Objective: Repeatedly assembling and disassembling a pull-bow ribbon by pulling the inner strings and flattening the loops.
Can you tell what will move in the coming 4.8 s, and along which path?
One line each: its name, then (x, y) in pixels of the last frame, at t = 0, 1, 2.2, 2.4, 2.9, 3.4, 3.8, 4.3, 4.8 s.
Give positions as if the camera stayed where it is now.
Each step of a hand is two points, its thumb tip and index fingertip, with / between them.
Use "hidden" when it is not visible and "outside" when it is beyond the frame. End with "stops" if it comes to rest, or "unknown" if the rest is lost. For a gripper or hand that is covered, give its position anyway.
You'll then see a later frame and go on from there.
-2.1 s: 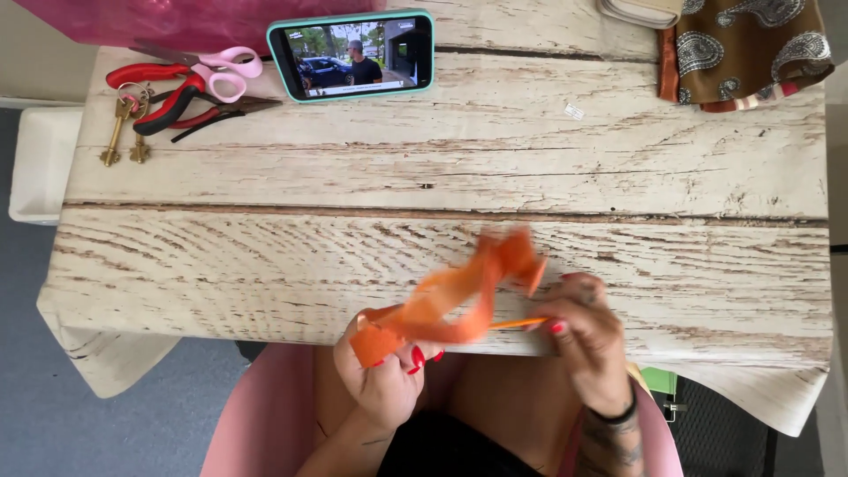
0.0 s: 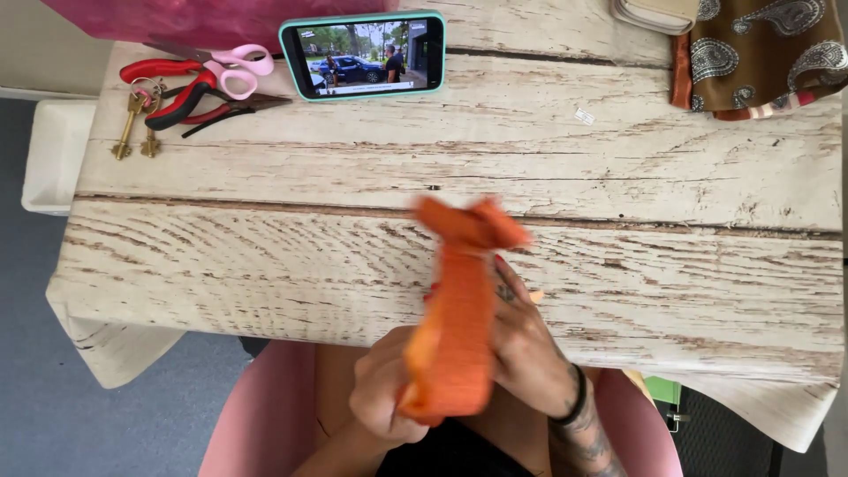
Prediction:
orange pull-bow ribbon: (461, 305) (423, 355) (665, 394) (587, 387) (254, 334) (356, 383) (504, 396) (514, 395) (526, 392)
left hand: (435, 396)/(415, 398) (432, 352)/(422, 368) (507, 381)/(493, 368) (471, 377)/(474, 374) (380, 393)/(410, 399) (388, 354)/(375, 369) (487, 405)/(463, 399) (504, 408)/(465, 391) (491, 365)/(457, 377)
right hand: (455, 325)/(439, 298) (654, 282)/(651, 253) (810, 389)/(787, 360) (556, 330)/(628, 260) (493, 340)/(476, 333) (644, 312)/(615, 316) (602, 405)/(583, 361) (571, 412)/(548, 395) (600, 393)/(547, 387)

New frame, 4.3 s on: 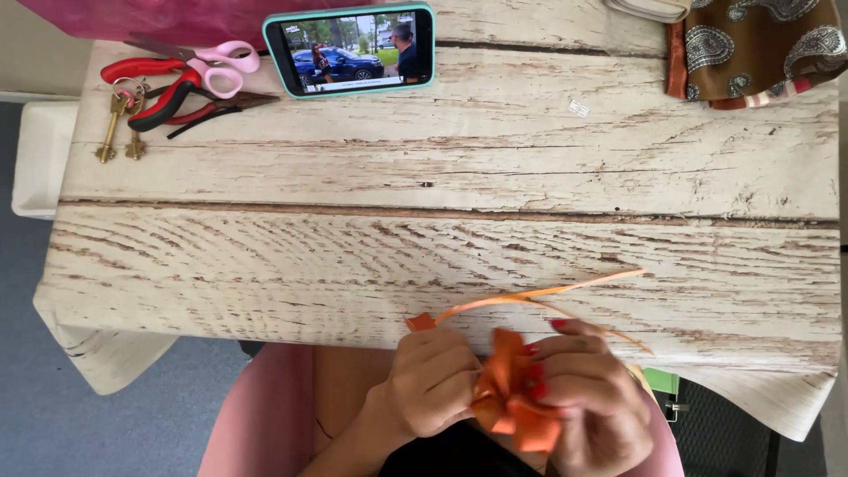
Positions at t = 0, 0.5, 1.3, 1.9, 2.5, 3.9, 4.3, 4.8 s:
orange pull-bow ribbon: (510, 392) (523, 388) (490, 393) (663, 408) (443, 346) (471, 368) (495, 368) (637, 406)
left hand: (501, 406)/(462, 389) (487, 362)/(453, 374) (475, 352)/(466, 358) (498, 350)/(470, 367) (443, 377)/(446, 374) (452, 355)/(431, 371) (483, 367)/(457, 370) (503, 363)/(482, 366)
right hand: (569, 408)/(545, 391) (596, 389)/(544, 384) (517, 432)/(504, 422) (818, 430)/(821, 410) (572, 288)/(536, 246) (536, 375)/(517, 345) (543, 378)/(527, 371) (734, 364)/(748, 344)

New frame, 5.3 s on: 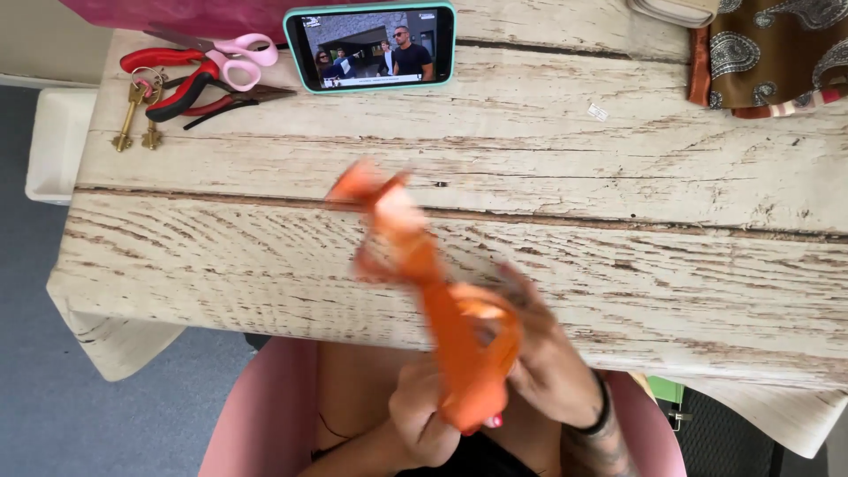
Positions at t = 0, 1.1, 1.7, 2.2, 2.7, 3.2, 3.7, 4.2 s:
orange pull-bow ribbon: (437, 298) (371, 354) (476, 363) (657, 381) (289, 370) (244, 281) (341, 376) (507, 390)
left hand: (473, 397)/(486, 406) (376, 380)/(378, 351) (468, 363)/(444, 370) (496, 341)/(472, 361) (330, 343)/(441, 381) (297, 373)/(339, 406) (361, 373)/(352, 375) (494, 382)/(462, 392)
right hand: (518, 339)/(496, 281) (680, 320)/(668, 298) (517, 376)/(494, 358) outside/(825, 398) (483, 380)/(450, 331) (564, 362)/(539, 357) (710, 341)/(693, 314) (544, 397)/(531, 365)

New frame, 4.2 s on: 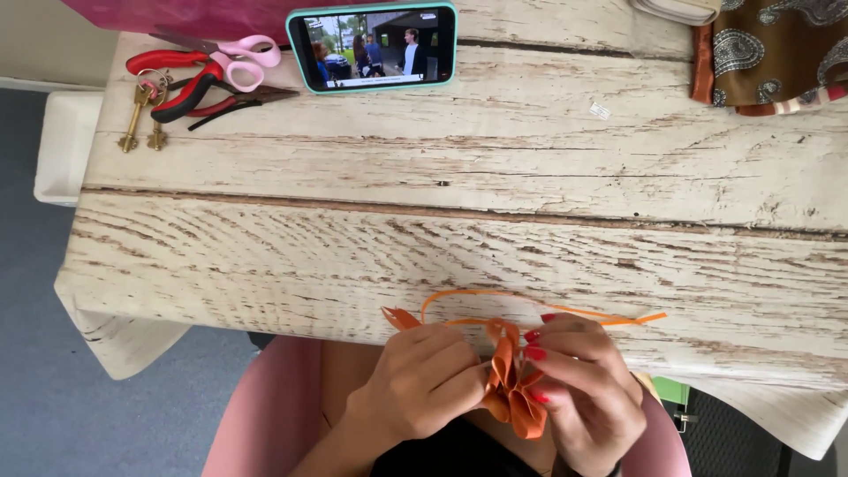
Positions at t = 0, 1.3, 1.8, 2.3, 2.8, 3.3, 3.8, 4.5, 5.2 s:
orange pull-bow ribbon: (510, 384) (218, 384) (295, 317) (455, 288) (491, 289) (531, 264) (629, 234) (305, 200) (472, 287)
left hand: (497, 376)/(465, 387) (410, 373)/(424, 384) (339, 313)/(341, 295) (437, 288)/(458, 283) (472, 293)/(488, 293) (481, 292)/(474, 301) (505, 312)/(509, 317) (366, 274)/(398, 294) (464, 293)/(469, 306)
right hand: (547, 391)/(534, 359) (458, 342)/(447, 336) (657, 318)/(632, 318) (615, 299)/(608, 267) (541, 299)/(508, 262) (581, 231)/(585, 238) (769, 218)/(780, 199) (521, 311)/(495, 292) (640, 275)/(638, 242)

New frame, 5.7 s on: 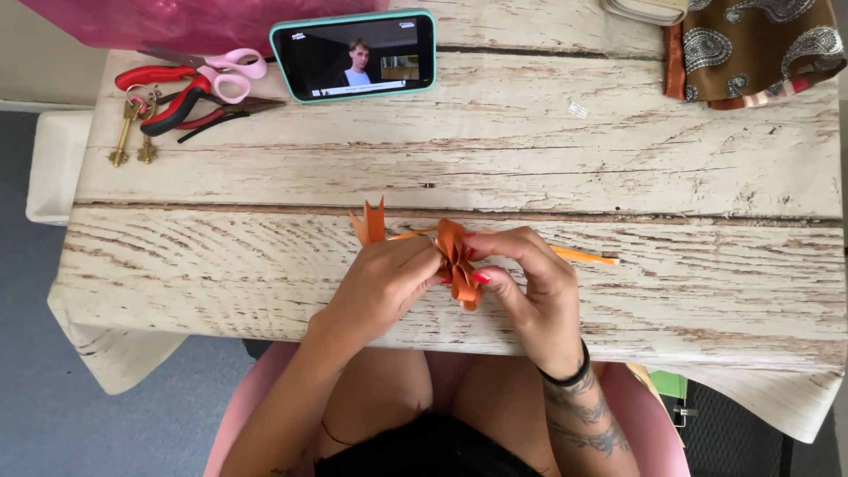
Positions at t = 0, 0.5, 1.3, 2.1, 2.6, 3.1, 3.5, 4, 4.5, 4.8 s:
orange pull-bow ribbon: (457, 262) (579, 259) (555, 355) (328, 261) (498, 297) (539, 269) (639, 252) (655, 270) (632, 304) (592, 321)
left hand: (439, 260)/(433, 273) (449, 266)/(440, 276) (487, 298)/(497, 287) (365, 284)/(397, 297) (475, 303)/(467, 316) (491, 299)/(483, 295) (433, 295)/(435, 297) (434, 292)/(441, 270) (408, 275)/(409, 266) (466, 338)/(449, 252)
right hand: (487, 270)/(476, 240) (719, 230)/(722, 241) (457, 261)/(447, 251) (613, 244)/(598, 246) (625, 276)/(615, 240) (581, 266)/(580, 268) (718, 238)/(724, 200) (726, 267)/(765, 256) (687, 299)/(723, 298) (646, 299)/(670, 308)

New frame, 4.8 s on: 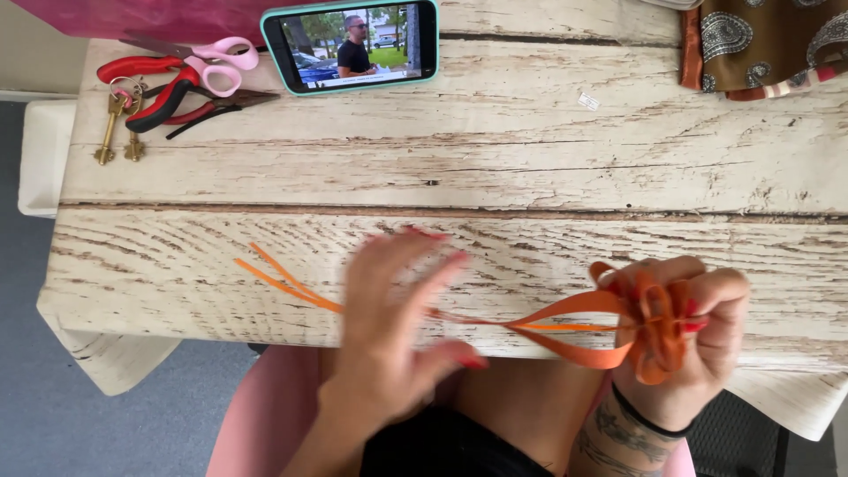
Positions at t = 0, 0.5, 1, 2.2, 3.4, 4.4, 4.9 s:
orange pull-bow ribbon: (603, 327) (667, 307) (582, 199) (401, 246) (494, 320) (312, 250) (325, 283)
left hand: (473, 350)/(455, 257) (484, 337)/(491, 332) (525, 338)/(556, 352) (427, 285)/(446, 285) (497, 328)/(493, 332) (440, 355)/(478, 365) (357, 279)/(375, 289)
right hand: (660, 306)/(686, 316) (757, 285)/(779, 281) (645, 318)/(621, 245) (733, 360)/(744, 369) (542, 326)/(520, 313) (511, 372)/(470, 289) (683, 345)/(656, 350)

